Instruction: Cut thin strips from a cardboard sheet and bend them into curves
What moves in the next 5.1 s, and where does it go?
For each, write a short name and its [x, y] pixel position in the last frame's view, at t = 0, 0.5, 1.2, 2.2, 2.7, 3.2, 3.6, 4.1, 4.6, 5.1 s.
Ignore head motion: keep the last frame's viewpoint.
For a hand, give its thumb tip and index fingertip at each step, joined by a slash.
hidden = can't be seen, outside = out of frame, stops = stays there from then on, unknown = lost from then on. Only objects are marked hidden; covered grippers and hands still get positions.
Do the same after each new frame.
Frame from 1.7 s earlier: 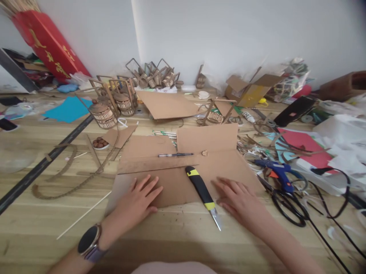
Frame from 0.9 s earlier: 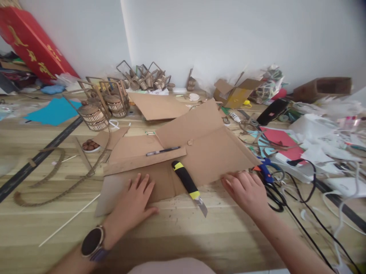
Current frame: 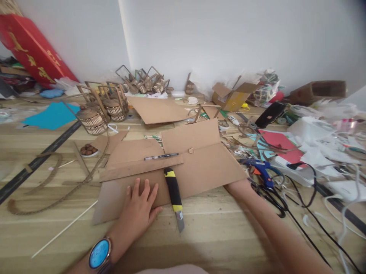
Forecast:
black and yellow utility knife: [174, 194] [174, 194] [178, 184] [188, 154] [196, 160] stops
black and clear pen: [161, 157] [161, 157] [161, 157] [161, 157] [161, 157] [161, 157] [157, 161] [251, 198] [245, 212] [244, 195]
transparent ruler: [142, 168] [142, 168] [146, 169] [151, 177] [151, 177] [150, 176] [149, 176] [152, 186] [155, 189] [162, 194]
left hand: [156, 206]/[156, 186] [154, 198]/[153, 186] [144, 175]/[151, 166] [150, 183]/[156, 175] [150, 183]/[156, 175] unknown
right hand: [221, 173]/[215, 166] [246, 181]/[248, 187] [189, 191]/[185, 185] [190, 153]/[189, 153] unknown

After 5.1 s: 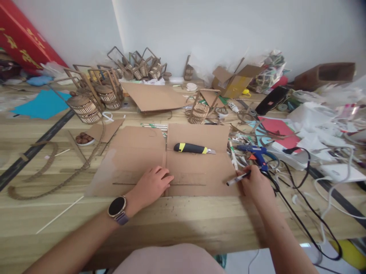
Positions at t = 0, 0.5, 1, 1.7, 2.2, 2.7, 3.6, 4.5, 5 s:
black and clear pen: [238, 178] [242, 177] [248, 174] [248, 200] [251, 197] stops
transparent ruler: [160, 179] [161, 181] [179, 184] [194, 183] [196, 183] stops
left hand: [167, 183]/[170, 180] [170, 185]/[173, 182] [189, 189]/[187, 187] [202, 188]/[203, 187] [177, 186]/[184, 184] [163, 187]/[170, 184] [166, 189]/[171, 184] [161, 186]/[169, 187] [171, 181]/[174, 186]
right hand: [238, 171]/[243, 173] [240, 171]/[243, 169] [246, 166]/[248, 165] [245, 188]/[242, 191] [249, 190]/[245, 191] [250, 192]/[245, 191] [249, 191]/[244, 190] [248, 190]/[244, 191] [245, 190]/[244, 191]

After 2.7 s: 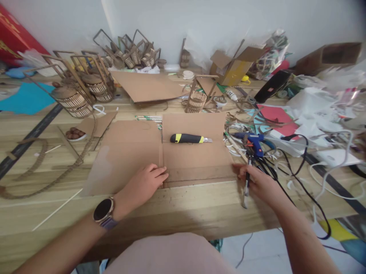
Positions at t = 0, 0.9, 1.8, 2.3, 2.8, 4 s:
left hand: [160, 179]/[167, 176] [163, 181]/[169, 176] [158, 178]/[166, 179] [168, 173]/[171, 177] [170, 178]/[181, 177] [180, 171]/[207, 173]

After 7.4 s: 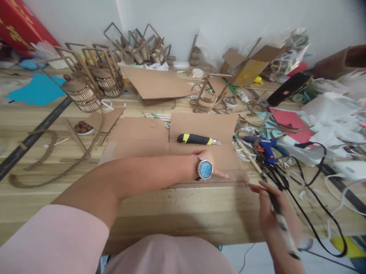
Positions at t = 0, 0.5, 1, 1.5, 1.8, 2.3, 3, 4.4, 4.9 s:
large creased cardboard sheet: [172, 148] [172, 148] [172, 148] [172, 148] [172, 148] [172, 148] [172, 148] [181, 152] [182, 151]
black and clear pen: [279, 215] [239, 197] [241, 195] [196, 198] [185, 198] [197, 194] [217, 192] hidden [223, 187]
transparent ruler: hidden [201, 178] [199, 177] [202, 177] [201, 177] [202, 177] [202, 176] [201, 172] [193, 172]
right hand: [257, 189]/[254, 183] [234, 184]/[228, 178] [233, 183]/[228, 176] [173, 188]/[171, 188] [165, 189]/[163, 191] [175, 187]/[174, 190] [206, 180]/[202, 176] unknown

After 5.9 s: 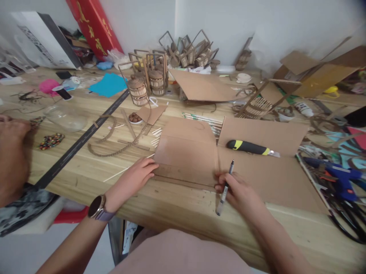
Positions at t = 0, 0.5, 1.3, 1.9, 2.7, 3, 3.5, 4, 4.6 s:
black and clear pen: [225, 188] [224, 189] [224, 190] [224, 190] [224, 189] [223, 189] [224, 191] [224, 189] [174, 181]
transparent ruler: [191, 176] [190, 175] [188, 176] [188, 176] [189, 177] [190, 177] [190, 176] [193, 177] [199, 179]
left hand: [152, 171]/[159, 167] [151, 171]/[158, 166] [148, 171]/[155, 166] [149, 171]/[154, 166] [152, 171]/[156, 172] [161, 174]/[166, 171] [163, 174]/[168, 170] [160, 170]/[173, 171] [159, 171]/[165, 178]
right hand: [220, 183]/[222, 187] [218, 184]/[219, 186] [219, 184]/[218, 188] [219, 183]/[219, 188] [218, 184]/[218, 188] [217, 183]/[218, 188] [217, 184]/[219, 189] [217, 184]/[217, 184] [159, 178]/[158, 178]

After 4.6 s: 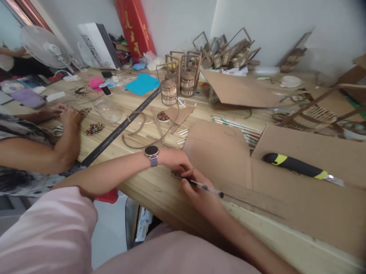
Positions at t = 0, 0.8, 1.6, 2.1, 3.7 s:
black and clear pen: [200, 186] [192, 187] [196, 187] [243, 204] [296, 232]
transparent ruler: [226, 190] [224, 189] [225, 189] [219, 187] [219, 186]
left hand: [182, 172]/[188, 180] [185, 171]/[195, 176] [183, 172]/[191, 179] [181, 171]/[203, 180] [198, 171]/[222, 191]
right hand: [185, 180]/[183, 179] [181, 179]/[178, 178] [185, 179]/[182, 180] [219, 190]/[216, 194] [255, 210]/[253, 212]

